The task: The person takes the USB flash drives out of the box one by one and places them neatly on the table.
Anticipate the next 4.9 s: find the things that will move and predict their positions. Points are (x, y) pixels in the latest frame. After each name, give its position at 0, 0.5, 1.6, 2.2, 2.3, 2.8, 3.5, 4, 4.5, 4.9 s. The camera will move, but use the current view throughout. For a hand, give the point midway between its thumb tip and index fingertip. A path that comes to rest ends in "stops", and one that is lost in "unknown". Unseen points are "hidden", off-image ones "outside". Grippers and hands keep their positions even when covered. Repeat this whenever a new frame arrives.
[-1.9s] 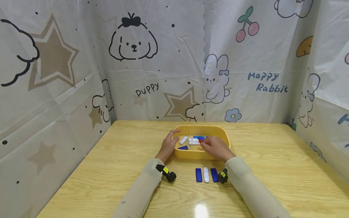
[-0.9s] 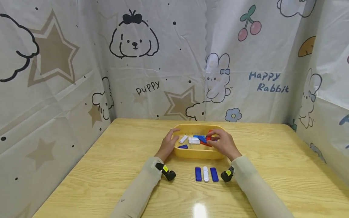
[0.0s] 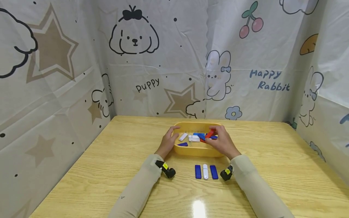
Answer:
red USB flash drive: (210, 134) (209, 133) (199, 137) (190, 158) (188, 161) (190, 170) stops
right hand: (203, 133) (203, 132) (193, 136) (184, 156) (183, 159) (183, 168) (183, 169) (184, 169) (183, 169) (182, 166)

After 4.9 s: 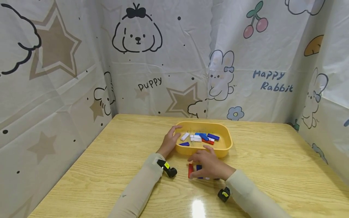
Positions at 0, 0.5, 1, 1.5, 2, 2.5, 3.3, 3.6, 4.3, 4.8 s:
right hand: (184, 166) (198, 145) (201, 141) (197, 141) (197, 144) (198, 145) (204, 146) (202, 143) (200, 144) (203, 148)

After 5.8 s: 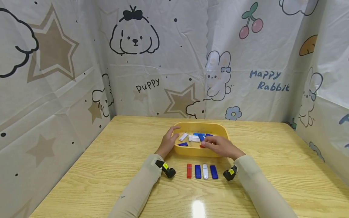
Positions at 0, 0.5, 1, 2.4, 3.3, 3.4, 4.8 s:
red USB flash drive: (203, 146) (205, 146) (206, 146) (207, 140) (215, 152) (216, 154) (221, 170)
right hand: (197, 145) (199, 146) (200, 145) (200, 141) (209, 152) (209, 153) (215, 170)

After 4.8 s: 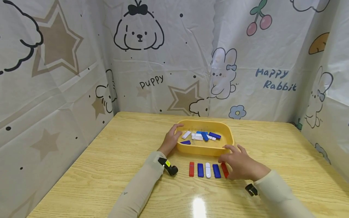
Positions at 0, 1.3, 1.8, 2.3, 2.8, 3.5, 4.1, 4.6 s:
right hand: (218, 169) (218, 170) (215, 167) (212, 154) (208, 138) (205, 136) (201, 136) (200, 138)

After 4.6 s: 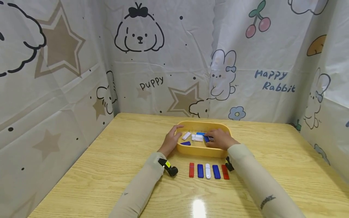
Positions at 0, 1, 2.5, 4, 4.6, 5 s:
blue USB flash drive: (207, 139) (208, 141) (206, 142) (211, 130) (222, 140) (229, 154)
right hand: (200, 139) (201, 142) (200, 142) (203, 132) (214, 142) (221, 156)

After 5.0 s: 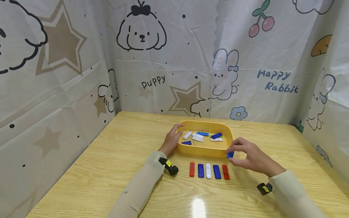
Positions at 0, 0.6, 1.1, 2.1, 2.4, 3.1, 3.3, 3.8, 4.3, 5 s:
blue USB flash drive: (231, 154) (235, 167) (235, 172) stops
right hand: (222, 156) (226, 167) (226, 171) (224, 173) (224, 172) (223, 171) (223, 171) (223, 171) (221, 168) (220, 152)

